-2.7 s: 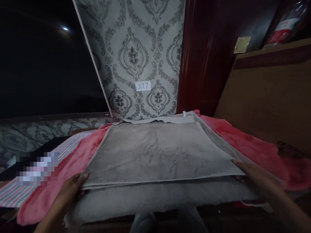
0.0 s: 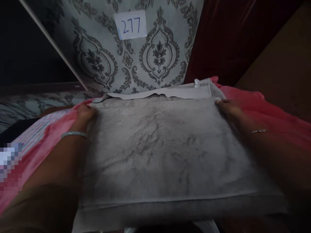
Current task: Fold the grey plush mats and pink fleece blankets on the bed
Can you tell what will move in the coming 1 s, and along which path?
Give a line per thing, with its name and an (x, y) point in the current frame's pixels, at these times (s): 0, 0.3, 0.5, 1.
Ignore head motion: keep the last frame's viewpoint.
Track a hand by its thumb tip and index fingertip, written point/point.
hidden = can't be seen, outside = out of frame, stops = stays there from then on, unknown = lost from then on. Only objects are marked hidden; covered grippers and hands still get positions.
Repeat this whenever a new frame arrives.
grey plush mat: (163, 149) (163, 144) (162, 139) (157, 144)
left hand: (95, 107)/(90, 107) (133, 134)/(136, 128) (159, 152)/(162, 142) (156, 112)/(156, 110)

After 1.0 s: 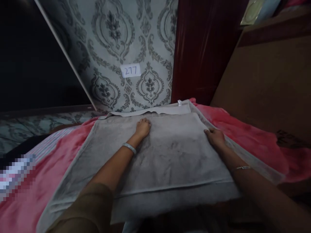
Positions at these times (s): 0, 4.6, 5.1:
left hand: (149, 125)/(149, 124) (75, 206)/(88, 199) (96, 195)/(104, 186)
right hand: (205, 130)/(204, 133) (230, 160)/(236, 164) (220, 158)/(221, 156)

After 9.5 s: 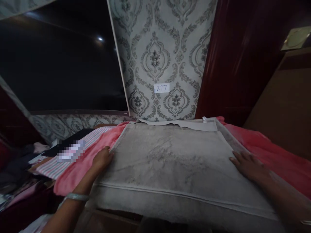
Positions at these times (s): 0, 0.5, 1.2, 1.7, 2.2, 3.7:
grey plush mat: (173, 159) (172, 157) (172, 157) (172, 157) (172, 157) (178, 162)
left hand: (115, 152)/(114, 150) (174, 148)/(172, 140) (139, 131)/(139, 128) (149, 134)/(147, 130) (163, 163)/(164, 150) (112, 173)/(112, 171)
right hand: (228, 155)/(229, 150) (177, 150)/(176, 142) (208, 137)/(208, 132) (195, 138)/(196, 134) (199, 158)/(197, 150) (212, 200)/(203, 188)

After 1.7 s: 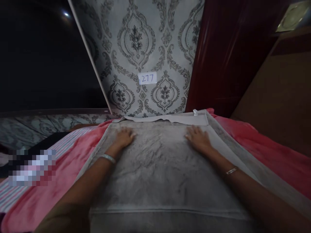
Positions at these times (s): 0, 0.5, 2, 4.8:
grey plush mat: (160, 165) (160, 165) (169, 168) hidden
left hand: (136, 135)/(133, 130) (152, 170)/(154, 154) (87, 196)/(89, 190) unknown
right hand: (186, 136)/(187, 130) (191, 159)/(189, 148) (208, 209)/(197, 195) (183, 155)/(177, 147)

